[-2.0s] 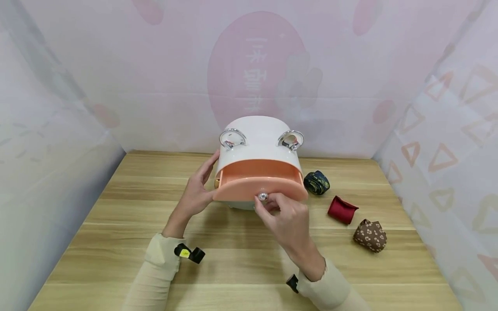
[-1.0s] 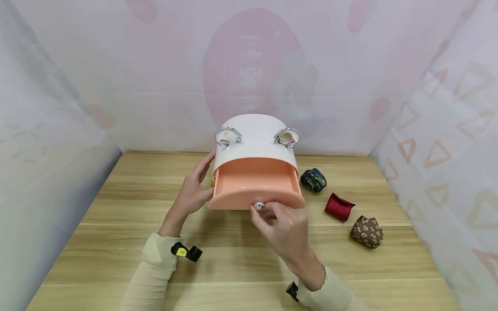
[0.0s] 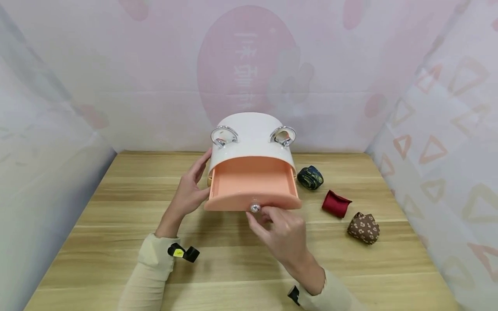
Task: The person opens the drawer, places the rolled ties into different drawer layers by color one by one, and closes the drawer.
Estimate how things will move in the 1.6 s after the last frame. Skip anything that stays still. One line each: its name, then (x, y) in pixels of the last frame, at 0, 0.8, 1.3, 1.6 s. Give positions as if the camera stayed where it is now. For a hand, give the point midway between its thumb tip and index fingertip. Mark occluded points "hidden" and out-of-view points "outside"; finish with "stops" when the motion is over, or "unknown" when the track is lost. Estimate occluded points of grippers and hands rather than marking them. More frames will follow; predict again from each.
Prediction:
right hand: (249, 214) (302, 215) (321, 217) (322, 218)

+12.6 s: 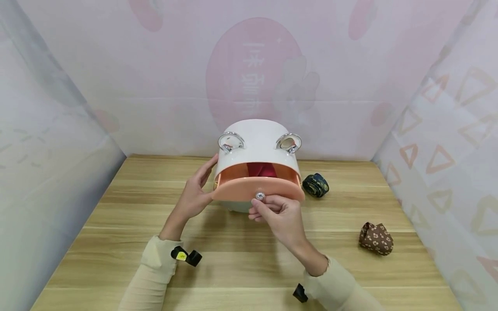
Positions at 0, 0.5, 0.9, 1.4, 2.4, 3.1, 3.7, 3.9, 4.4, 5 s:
peach drawer: (258, 186) (258, 180) (258, 177) stops
yellow drawer: hidden (247, 195) (247, 195) (247, 195) (247, 195) (247, 195) (267, 190) stops
right hand: (246, 203) (246, 196) (247, 191) (246, 187) (250, 194) (251, 209) (243, 202) stops

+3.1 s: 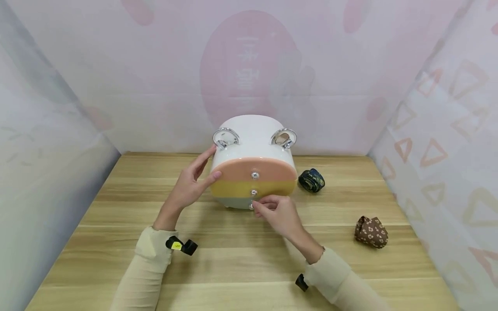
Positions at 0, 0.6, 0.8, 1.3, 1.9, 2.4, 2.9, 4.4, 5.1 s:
yellow drawer: (254, 188) (257, 185) (256, 185) (256, 185) (256, 186) (256, 188) (256, 194) (254, 208) (254, 211)
right hand: (247, 205) (239, 198) (239, 198) (239, 196) (240, 196) (240, 198) (240, 206) (240, 233) (241, 236)

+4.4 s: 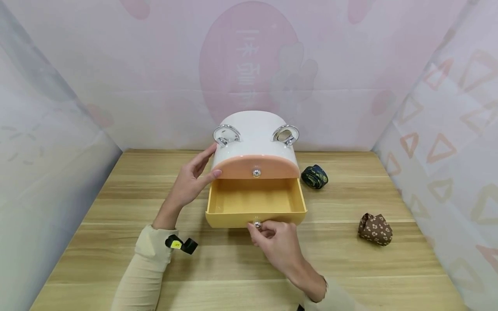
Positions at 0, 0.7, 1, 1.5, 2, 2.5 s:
right hand: (242, 231) (243, 235) (242, 235) (248, 242) (282, 243) (321, 230)

